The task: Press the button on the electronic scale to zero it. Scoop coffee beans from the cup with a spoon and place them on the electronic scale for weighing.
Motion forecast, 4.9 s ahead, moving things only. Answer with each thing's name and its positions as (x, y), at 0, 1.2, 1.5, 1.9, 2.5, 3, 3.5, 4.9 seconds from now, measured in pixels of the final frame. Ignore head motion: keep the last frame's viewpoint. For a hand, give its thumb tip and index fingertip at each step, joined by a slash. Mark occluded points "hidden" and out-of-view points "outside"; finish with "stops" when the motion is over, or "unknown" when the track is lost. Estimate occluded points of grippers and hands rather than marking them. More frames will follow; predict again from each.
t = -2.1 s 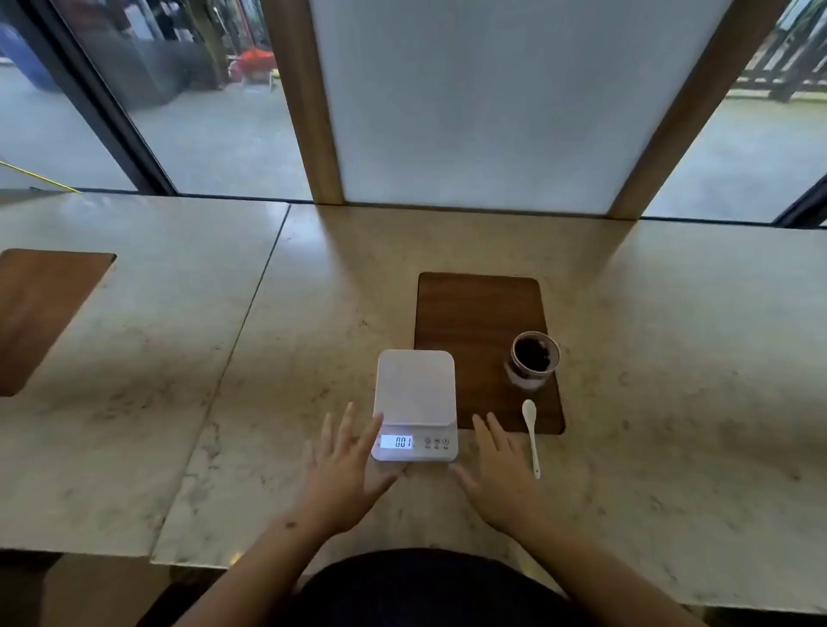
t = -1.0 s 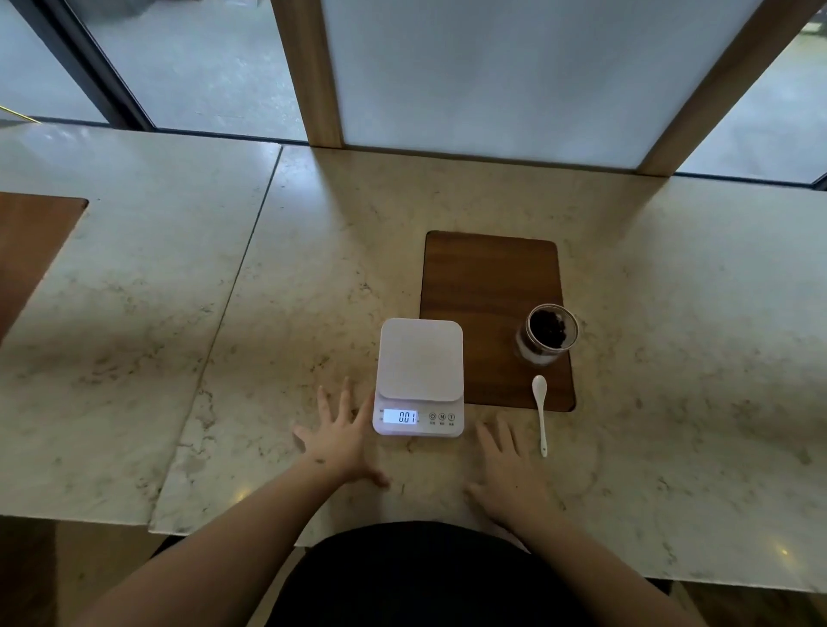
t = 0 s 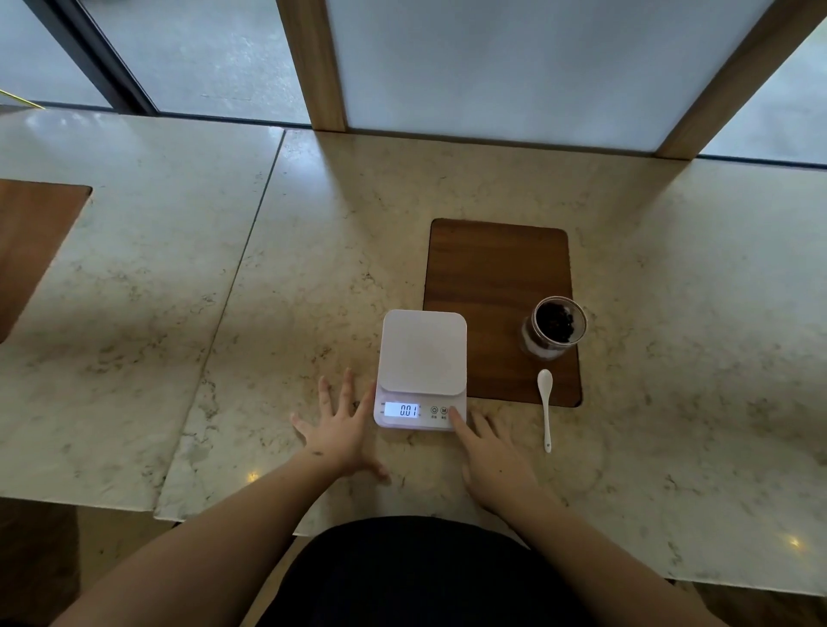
small white spoon: (547, 407) (547, 407) (547, 407) (547, 407) (547, 408) (561, 358) (592, 329) (577, 341)
right hand: (469, 459)/(455, 402) (475, 477)/(480, 420) (472, 478)/(478, 423) (483, 463)/(489, 423) (546, 426)/(553, 443) (582, 382)/(572, 400) (606, 331)/(601, 354) (592, 348)/(588, 365)

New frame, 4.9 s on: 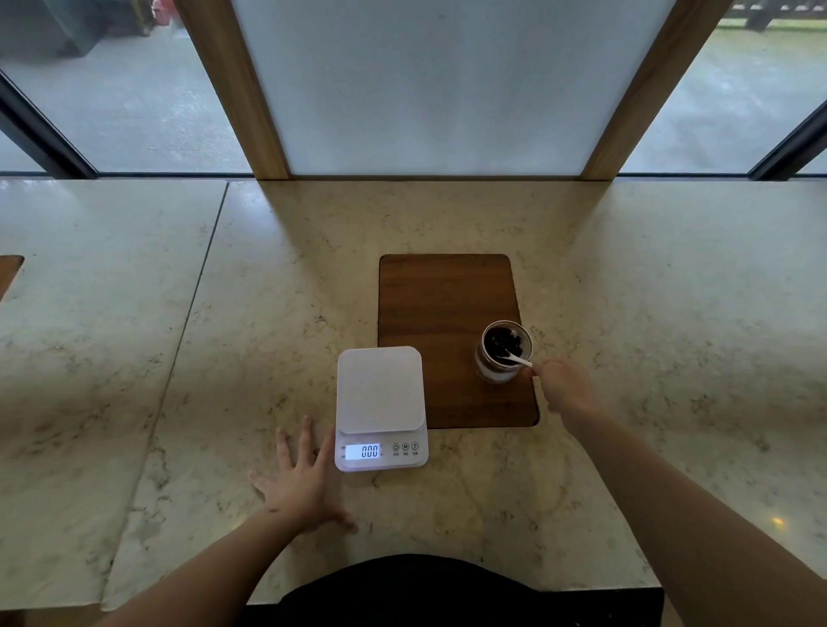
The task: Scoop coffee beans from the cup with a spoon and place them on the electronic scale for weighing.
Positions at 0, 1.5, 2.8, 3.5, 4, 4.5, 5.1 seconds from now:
small white spoon: (523, 362) (527, 360) (406, 399) (410, 397) (411, 394) (444, 390) (477, 447)
spoonful of coffee beans: hidden (506, 343) (386, 388) (390, 385) (382, 390) stops
right hand: (538, 367)/(536, 384) (548, 372)/(529, 382) (428, 407)/(415, 417) (431, 402)/(414, 415) (426, 401)/(422, 413) (458, 406)/(446, 412) (489, 472)/(475, 480)

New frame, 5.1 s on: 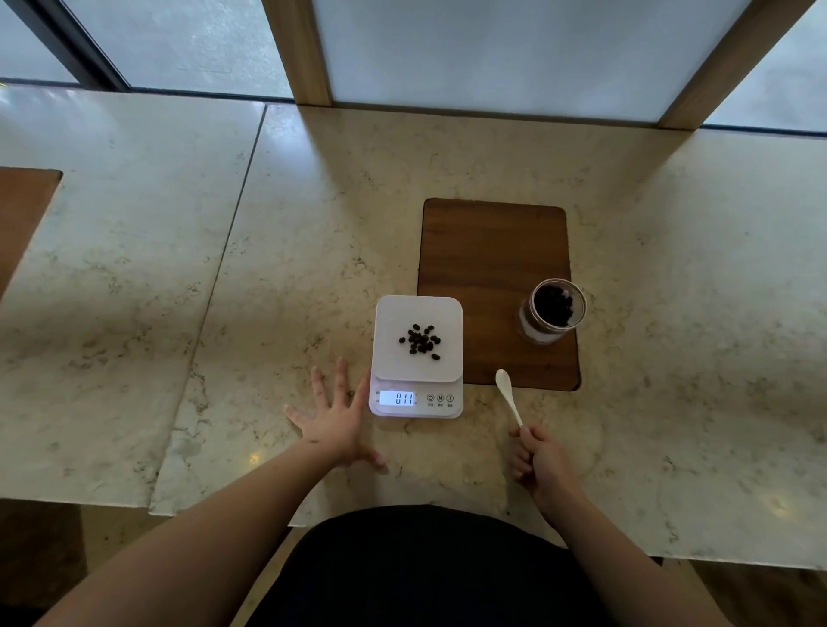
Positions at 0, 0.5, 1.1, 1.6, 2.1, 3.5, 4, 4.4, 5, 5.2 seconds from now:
small white spoon: (513, 406) (514, 406) (516, 396) (594, 312) (584, 314) (569, 313) stops
right hand: (522, 432)/(508, 438) (522, 431)/(507, 437) (530, 417)/(511, 426) (609, 322)/(600, 341) (608, 330)/(603, 344) (588, 326)/(577, 340) (587, 329)/(578, 344) (591, 336)/(582, 348) stops

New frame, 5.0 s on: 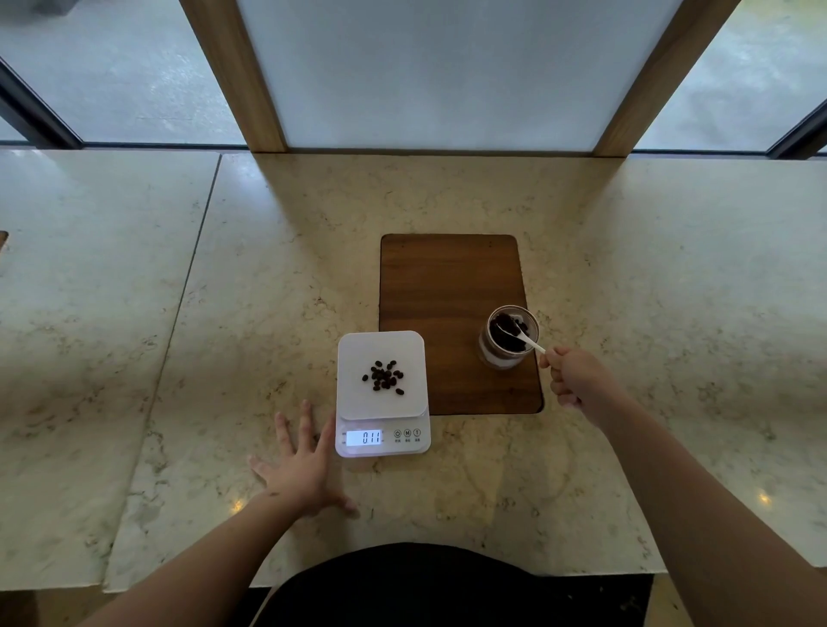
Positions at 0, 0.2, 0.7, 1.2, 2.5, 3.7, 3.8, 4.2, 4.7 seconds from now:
small white spoon: (529, 341) (529, 342) (521, 339) (502, 343) (446, 359) (426, 368) (427, 368) (421, 371) (419, 369)
spoonful of coffee beans: (507, 323) (506, 323) (497, 321) (478, 327) (422, 345) (403, 353) (404, 353) (397, 357) (393, 360)
right hand: (551, 358)/(542, 369) (551, 357)/(542, 368) (543, 352)/(535, 366) (524, 355)/(518, 369) (469, 366)/(458, 382) (446, 375)/(433, 392) (446, 375)/(434, 392) (442, 379)/(430, 397) (439, 383)/(437, 395)

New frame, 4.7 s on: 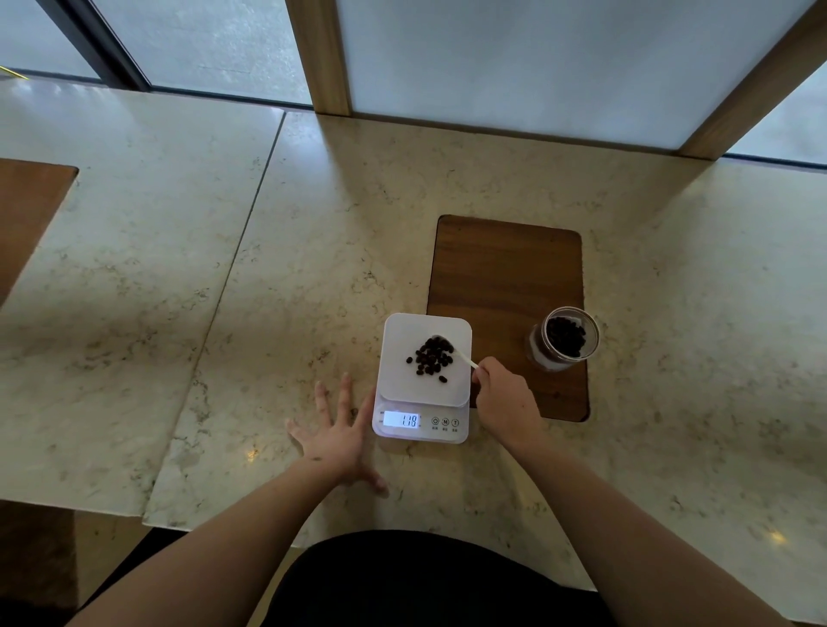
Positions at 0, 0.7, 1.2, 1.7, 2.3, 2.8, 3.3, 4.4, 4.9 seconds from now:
small white spoon: (465, 359) (489, 368) (497, 429) (555, 421) (554, 412) (556, 416) (560, 414) (557, 422) (557, 422)
right hand: (485, 376)/(481, 389) (497, 392)/(494, 406) (501, 444)/(488, 463) (548, 438)/(534, 454) (559, 429)/(552, 444) (556, 444)/(553, 442) (561, 438)/(561, 448) (456, 437)/(464, 428) (456, 439)/(459, 428)

